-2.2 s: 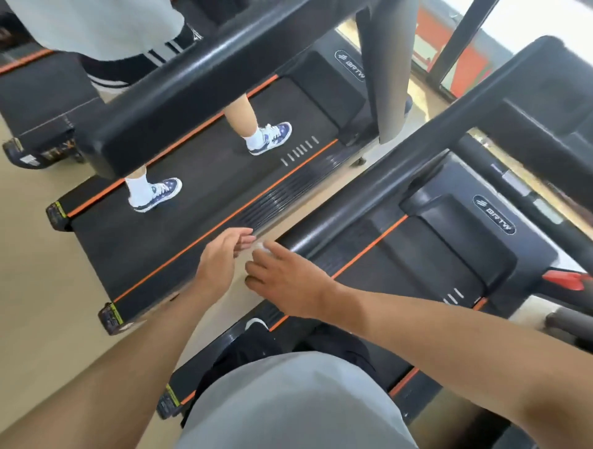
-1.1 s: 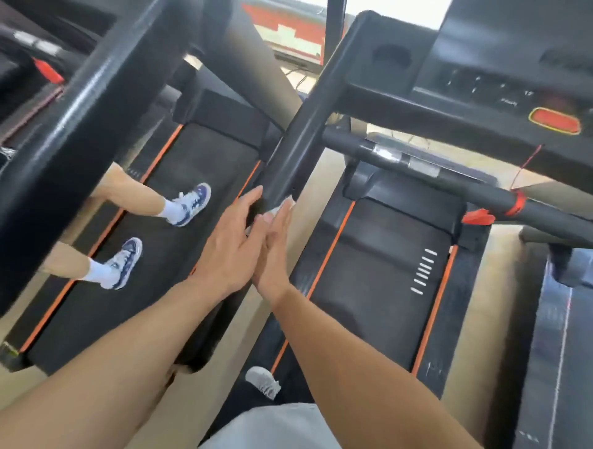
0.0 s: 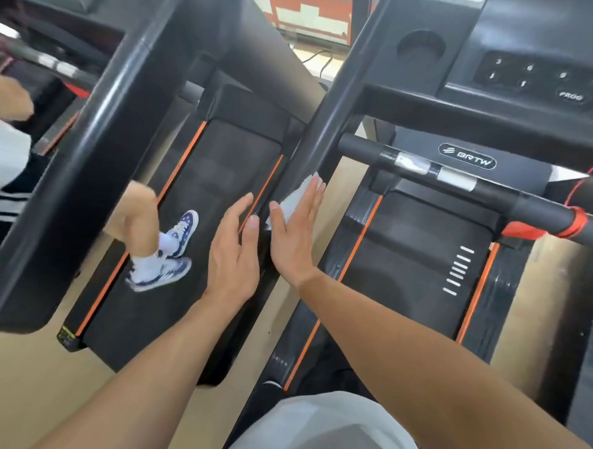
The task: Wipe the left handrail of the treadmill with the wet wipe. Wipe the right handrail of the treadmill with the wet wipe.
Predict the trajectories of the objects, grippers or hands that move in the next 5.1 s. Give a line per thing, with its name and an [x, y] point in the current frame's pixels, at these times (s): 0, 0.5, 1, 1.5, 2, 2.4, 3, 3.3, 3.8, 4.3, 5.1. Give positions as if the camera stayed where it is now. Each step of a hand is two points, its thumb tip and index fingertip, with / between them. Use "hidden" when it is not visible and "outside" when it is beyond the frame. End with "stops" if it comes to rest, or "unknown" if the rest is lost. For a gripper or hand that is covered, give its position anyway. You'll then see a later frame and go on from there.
white wet wipe: [293, 201] [250, 288] [203, 374] [215, 340] outside outside outside outside outside hidden outside
left hand: [250, 217]/[250, 197] [194, 304]/[210, 277] [166, 366]/[181, 335] [150, 404]/[165, 369] outside outside outside outside outside outside outside
right hand: [276, 204]/[315, 179] [232, 287]/[275, 264] [184, 375]/[231, 348] [188, 341]/[240, 317] outside outside outside outside outside unknown

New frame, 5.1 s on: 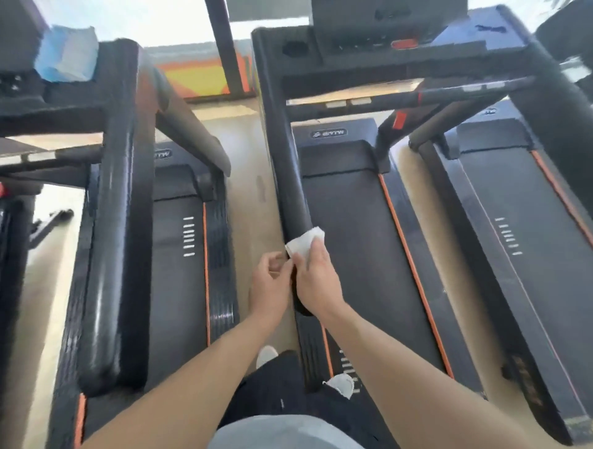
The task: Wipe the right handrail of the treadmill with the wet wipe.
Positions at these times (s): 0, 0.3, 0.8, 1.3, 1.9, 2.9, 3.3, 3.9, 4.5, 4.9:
white wet wipe: [305, 243] [291, 192] [269, 165] [269, 143] [294, 254] [298, 234] [293, 233] [288, 208] [283, 159] [267, 110]
left hand: [291, 258]/[287, 255] [277, 227]/[284, 225] [268, 210]/[281, 209] [273, 222]/[291, 231] [300, 277]/[285, 278] [297, 283]/[285, 283] [274, 259]/[261, 260] [276, 259]/[273, 256] [274, 212]/[261, 200] [258, 158]/[255, 157]
right hand: [301, 252]/[308, 240] [283, 199]/[297, 183] [273, 176]/[272, 183] [271, 130]/[267, 143] [297, 251]/[286, 259] [292, 236]/[278, 235] [284, 223]/[284, 226] [291, 204]/[269, 201] [277, 150]/[263, 150] [259, 97]/[259, 101]

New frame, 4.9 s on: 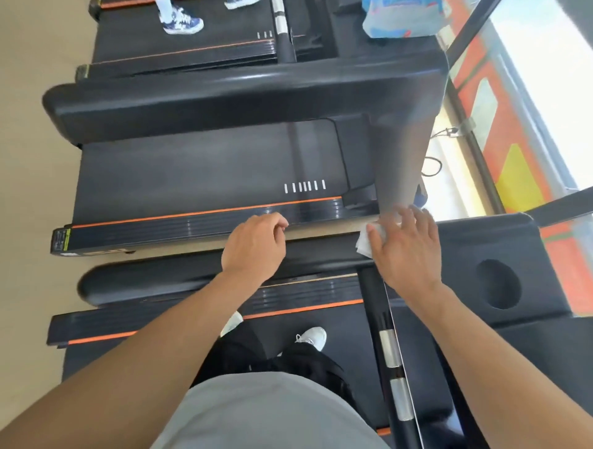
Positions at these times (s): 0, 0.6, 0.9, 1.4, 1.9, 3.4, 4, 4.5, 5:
white wet wipe: [369, 240] [379, 232] [303, 250] [304, 249] [444, 233] [459, 273] [472, 257] [483, 275] [474, 285]
left hand: [276, 225]/[285, 223] [287, 230]/[290, 223] [286, 233]/[293, 221] [292, 230]/[299, 235] [414, 236]/[418, 218] [453, 228]/[447, 216] [449, 230]/[445, 217] [450, 228]/[445, 215] [447, 237]/[443, 215]
right hand: [378, 225]/[388, 229] [389, 225]/[396, 233] [312, 239]/[316, 242] [312, 234]/[319, 245] [448, 235]/[465, 217] [456, 267]/[465, 285] [460, 258]/[474, 262] [450, 261]/[470, 284] [474, 302]/[469, 281]

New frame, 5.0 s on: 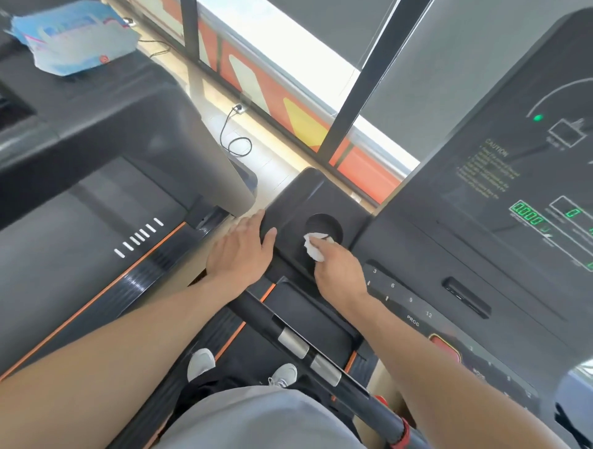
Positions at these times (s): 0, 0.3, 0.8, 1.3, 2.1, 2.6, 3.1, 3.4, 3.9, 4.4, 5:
white wet wipe: [315, 245] [311, 221] [313, 204] [315, 194] [332, 197] [325, 249] [320, 240] [307, 244] [351, 205] [300, 214] [282, 313]
left hand: [273, 227]/[260, 208] [271, 224]/[261, 208] [272, 226]/[261, 210] [269, 222]/[261, 211] [268, 220]/[261, 209] [264, 221]/[259, 211] [265, 225]/[260, 208] [269, 233]/[259, 210] [268, 234]/[259, 208] [259, 225]/[260, 209] [256, 314]/[262, 292]
right hand: [322, 258]/[310, 243] [311, 205]/[313, 207] [300, 215]/[309, 194] [310, 200]/[327, 179] [325, 202]/[349, 191] [303, 260]/[331, 235] [298, 251]/[313, 239] [274, 276]/[300, 244] [320, 207]/[351, 202] [310, 225]/[302, 224] [261, 327]/[275, 309]

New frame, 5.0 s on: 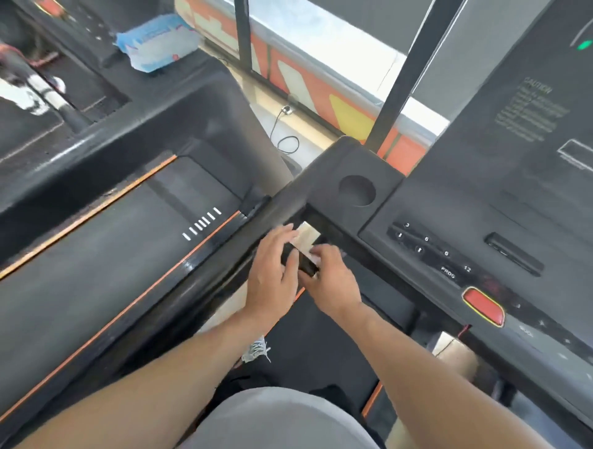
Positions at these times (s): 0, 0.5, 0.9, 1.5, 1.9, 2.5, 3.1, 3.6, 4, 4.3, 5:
white wet wipe: [314, 260] [311, 271] [308, 280] [304, 273] [302, 257] [322, 292] [336, 287] [336, 298] [288, 267] [292, 277] [330, 311]
left hand: [289, 251]/[294, 234] [284, 322]/[279, 306] [314, 277]/[306, 286] [284, 278]/[295, 287] [296, 289]/[296, 298] [318, 317]/[323, 324] [308, 314]/[308, 318] [348, 311]/[348, 300] [304, 314]/[301, 306] [293, 314]/[293, 307] [318, 342]/[319, 337]
right hand: [295, 270]/[308, 258] [304, 274]/[306, 267] [309, 305]/[309, 277] [330, 277]/[317, 269] [319, 234]/[311, 232] [333, 294]/[327, 281] [356, 281]/[340, 277] [334, 298]/[338, 294] [284, 253]/[294, 255] [287, 264]/[301, 288] [328, 311]/[321, 314]

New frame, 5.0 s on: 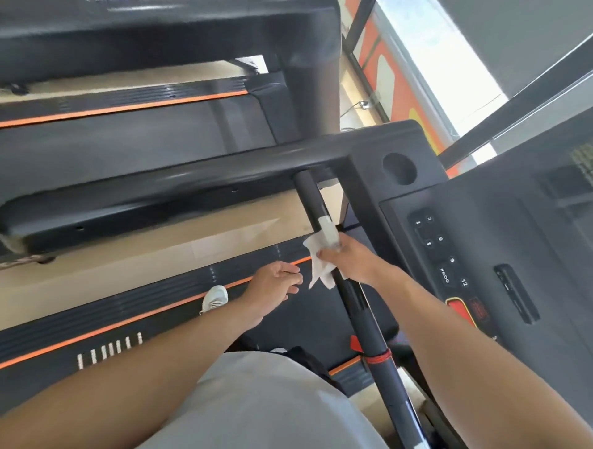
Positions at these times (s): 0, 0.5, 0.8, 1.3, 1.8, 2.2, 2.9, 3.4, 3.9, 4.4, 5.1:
white wet wipe: [322, 256] [348, 302] [324, 239] [369, 225] [321, 239] [333, 256] [323, 222] [342, 279] [374, 332] [387, 341] [404, 417]
left hand: [298, 274]/[301, 272] [329, 324]/[330, 319] [312, 328]/[313, 323] [313, 305]/[316, 301] [299, 242]/[303, 242] [304, 212]/[310, 213] [310, 213]/[313, 206] [315, 260]/[316, 256] [331, 358]/[334, 355] [337, 383]/[340, 380] [371, 388]/[403, 372]
right hand: [320, 253]/[312, 255] [349, 313]/[364, 304] [327, 255]/[337, 227] [372, 237]/[376, 232] [315, 246]/[325, 229] [316, 249]/[328, 255] [309, 216]/[331, 225] [330, 272]/[352, 283] [384, 334]/[386, 312] [399, 337]/[395, 316] [386, 415]/[414, 424]

